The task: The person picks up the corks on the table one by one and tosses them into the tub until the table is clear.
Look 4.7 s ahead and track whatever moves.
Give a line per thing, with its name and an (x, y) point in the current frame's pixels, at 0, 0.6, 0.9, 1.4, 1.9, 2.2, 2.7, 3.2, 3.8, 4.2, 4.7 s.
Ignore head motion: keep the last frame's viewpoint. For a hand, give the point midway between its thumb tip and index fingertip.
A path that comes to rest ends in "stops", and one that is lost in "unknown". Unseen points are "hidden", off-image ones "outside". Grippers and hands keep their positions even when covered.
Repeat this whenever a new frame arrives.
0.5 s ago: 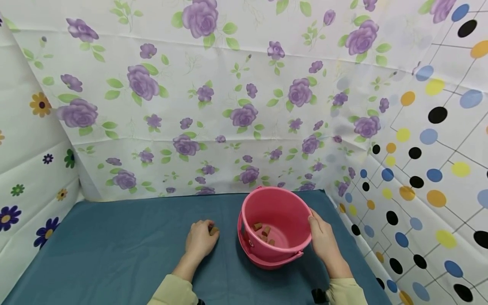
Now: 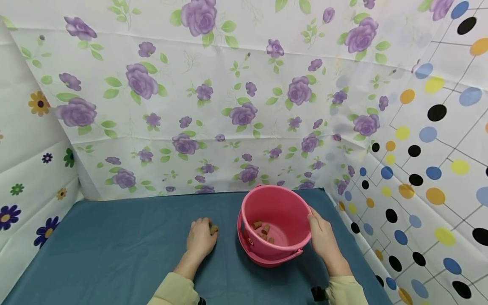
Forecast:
small brown cork: (213, 229) (214, 229) (214, 229) (214, 230) (214, 227) (213, 222) (219, 218) (227, 214) (246, 212) (262, 215) hidden
left hand: (213, 226) (212, 228) (213, 229) (212, 230) (212, 226) (212, 221) (218, 216) (226, 213) (245, 212) (260, 214) unknown

